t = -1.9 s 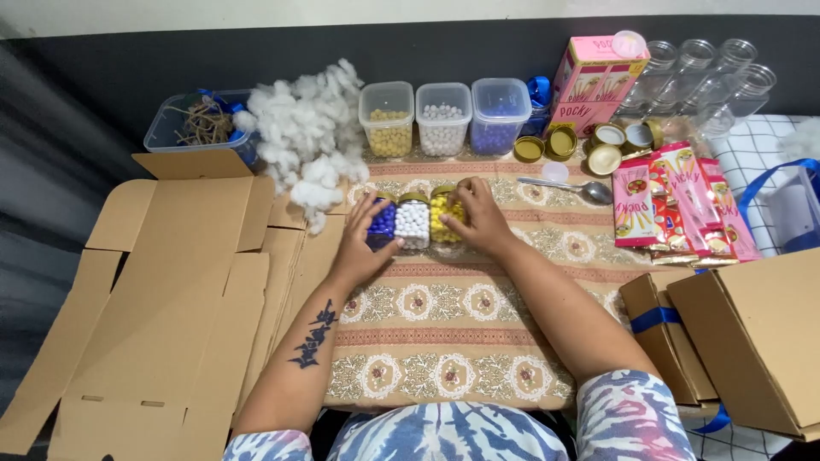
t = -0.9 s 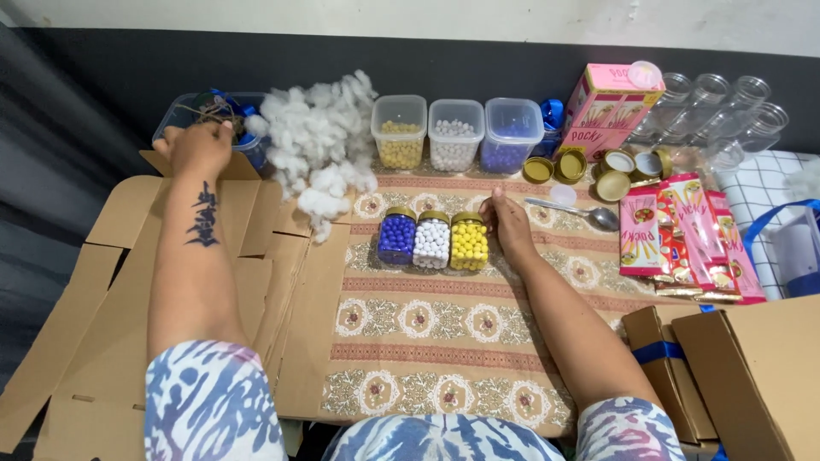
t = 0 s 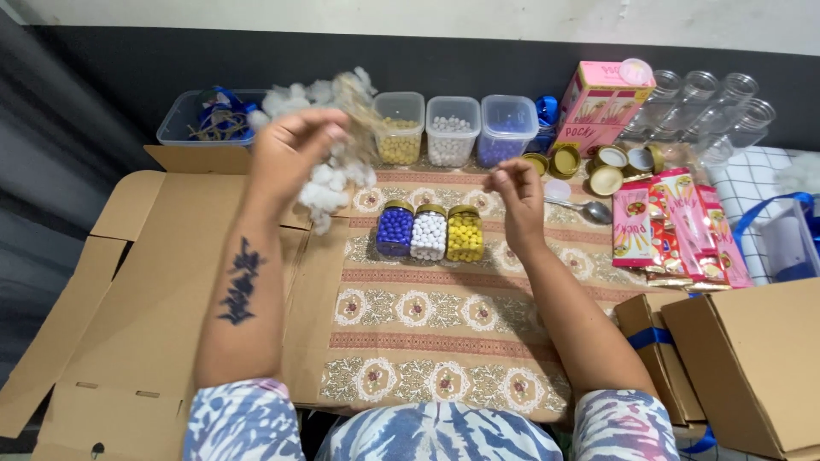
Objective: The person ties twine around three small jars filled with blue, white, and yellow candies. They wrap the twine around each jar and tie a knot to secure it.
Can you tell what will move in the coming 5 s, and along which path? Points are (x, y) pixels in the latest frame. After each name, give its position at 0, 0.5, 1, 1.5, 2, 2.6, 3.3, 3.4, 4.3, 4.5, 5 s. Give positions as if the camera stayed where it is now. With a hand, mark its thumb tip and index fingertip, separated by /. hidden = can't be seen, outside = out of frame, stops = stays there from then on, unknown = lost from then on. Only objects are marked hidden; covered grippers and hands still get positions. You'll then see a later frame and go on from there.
piece of brown twine: (356, 118) (445, 197) (372, 162) (417, 188) (448, 207) (457, 202) (470, 225) (472, 225) (470, 220) (476, 217) (485, 212)
bunch of brown twine: (359, 118) (479, 197) (537, 167) (558, 202) stops
left hand: (341, 130)/(342, 112) (418, 197)/(428, 186) (352, 152)/(359, 137) (404, 183)/(417, 175) (423, 220)/(434, 208) (426, 211)/(442, 206) (456, 233)/(462, 212) (453, 234)/(462, 211) (437, 229)/(420, 232) (454, 223)/(447, 234) (473, 199)/(474, 219)
right hand: (500, 173)/(501, 167) (466, 207)/(470, 182) (521, 167)/(529, 156) (472, 194)/(469, 160) (476, 203)/(467, 176) (476, 211)/(471, 202) (489, 261)/(484, 215) (490, 260)/(489, 218) (494, 215)/(483, 206) (501, 205)/(494, 198) (507, 200)/(500, 194)

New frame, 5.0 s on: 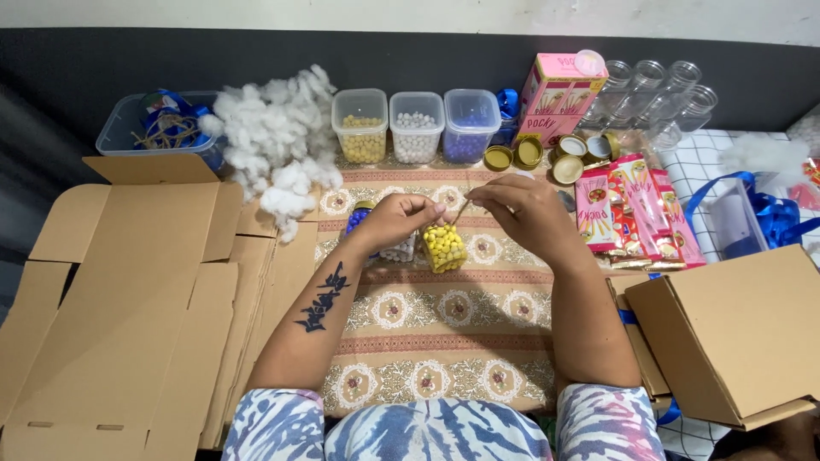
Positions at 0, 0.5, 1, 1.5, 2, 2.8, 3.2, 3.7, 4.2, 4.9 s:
piece of brown twine: (456, 215) (445, 214) (433, 213) (439, 215) (440, 217) (434, 230) (434, 231) (430, 235) (439, 225) (464, 218)
left hand: (444, 202)/(446, 222) (453, 228)/(456, 207) (429, 202)/(433, 189) (432, 222)/(445, 213) (420, 223)/(429, 222) (376, 255)/(392, 254) (378, 267)/(396, 260) (423, 252)/(418, 237) (437, 227)/(428, 237) (464, 224)/(459, 223)
right hand: (477, 202)/(470, 197) (452, 205)/(449, 207) (450, 205)/(446, 200) (453, 199)/(441, 183) (456, 209)/(444, 199) (489, 223)/(484, 223) (483, 227)/(475, 228) (463, 242)/(458, 237) (451, 217)/(444, 221) (470, 201)/(467, 209)

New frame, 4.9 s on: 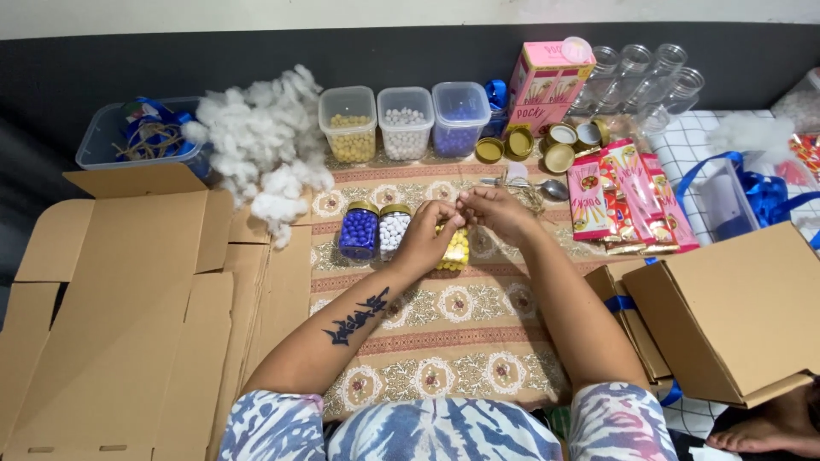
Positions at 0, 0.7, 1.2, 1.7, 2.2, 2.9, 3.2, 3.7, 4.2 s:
piece of brown twine: (460, 215) (459, 227) (462, 227) (460, 235) stops
left hand: (461, 221)/(455, 220) (450, 230)/(459, 227) (454, 233)/(455, 220) (455, 240)/(455, 228) (459, 238)/(468, 227) (457, 232)/(453, 225) (463, 243)/(458, 233) (462, 247)/(459, 249) (456, 245)/(451, 248)
right hand: (465, 198)/(462, 206) (468, 223)/(465, 218) (465, 229)/(465, 217) (469, 240)/(465, 236) (468, 237)/(479, 205) (460, 249)/(463, 242) (463, 244)/(467, 245) (471, 243)/(471, 225) (475, 249)/(474, 232)

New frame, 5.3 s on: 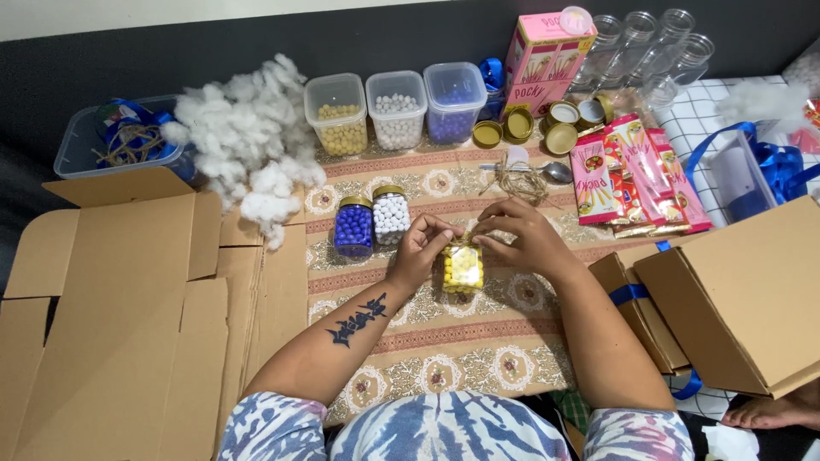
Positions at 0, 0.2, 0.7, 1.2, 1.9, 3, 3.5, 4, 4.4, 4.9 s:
left hand: (451, 233)/(449, 228) (445, 226)/(445, 224) (444, 226)/(440, 223) (458, 235)/(450, 222) (454, 234)/(447, 215) (453, 244)/(450, 214) (452, 234)/(452, 215) (452, 248)/(453, 213) (451, 245)/(451, 210) (449, 262)/(439, 196)
right hand: (475, 240)/(474, 232) (474, 244)/(472, 242) (483, 264)/(484, 260) (473, 266)/(476, 262) (479, 269)/(485, 267) (491, 234)/(487, 225) (474, 247)/(469, 243) (471, 251)/(467, 245) (476, 260)/(468, 251) (467, 250)/(459, 246)

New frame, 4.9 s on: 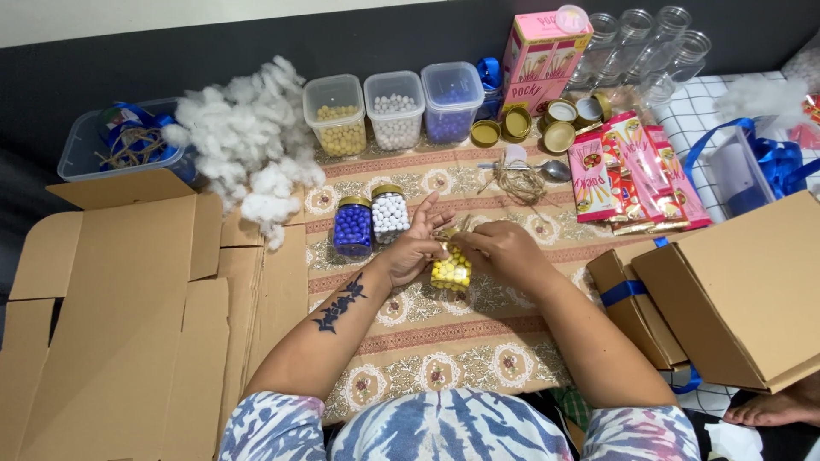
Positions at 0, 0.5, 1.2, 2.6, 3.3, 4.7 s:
left hand: (448, 260)/(437, 195) (444, 254)/(443, 195) (445, 231)/(445, 232) (441, 233)/(446, 225) (443, 250)/(437, 246) (433, 240)/(432, 232)
right hand: (465, 248)/(457, 244) (464, 237)/(459, 228) (482, 245)/(489, 245) (476, 253)/(463, 242) (479, 249)/(461, 241) (462, 238)/(455, 232)

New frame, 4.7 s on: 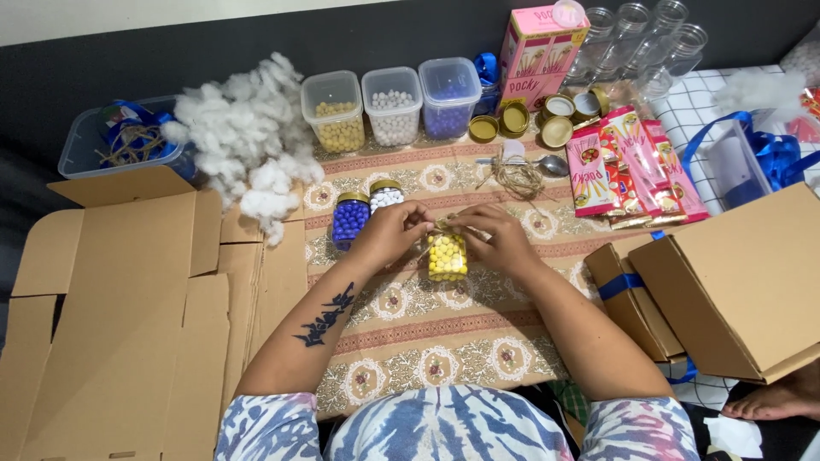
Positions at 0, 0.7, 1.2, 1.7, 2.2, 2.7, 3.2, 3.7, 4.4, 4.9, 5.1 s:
jar of yellow candies: (447, 254) (446, 257) (454, 199) (456, 184) stops
jar of white candies: (386, 197) (386, 197) (386, 197) (392, 227) (421, 244) stops
piece of brown twine: (441, 227) (442, 229) (454, 176) (452, 162) stops
bunch of brown twine: (518, 175) (518, 175) (518, 175) (518, 175) (510, 178) (513, 173) (505, 198) (466, 227) (454, 225) (459, 227) (480, 204)
coiled piece of brown twine: hidden hidden hidden hidden hidden hidden hidden (463, 231) (464, 240) (444, 293) (444, 293)
left hand: (430, 234)/(429, 226) (437, 242)/(436, 200) (378, 207)/(372, 174) (397, 242)/(391, 204) (418, 267)/(418, 223) (416, 267)/(418, 222) (431, 232)/(432, 195) (426, 244)/(441, 227) (423, 219)/(430, 224) (399, 238)/(404, 249) (382, 188)/(394, 201)
right hand: (459, 232)/(451, 226) (451, 261)/(451, 239) (465, 215)/(459, 198) (454, 217)/(450, 203) (520, 204)/(523, 181) (516, 192)/(522, 187) (513, 189)/(511, 187) (495, 207)/(491, 204) (462, 225)/(462, 217) (498, 196)/(503, 184) (514, 193)/(516, 180)

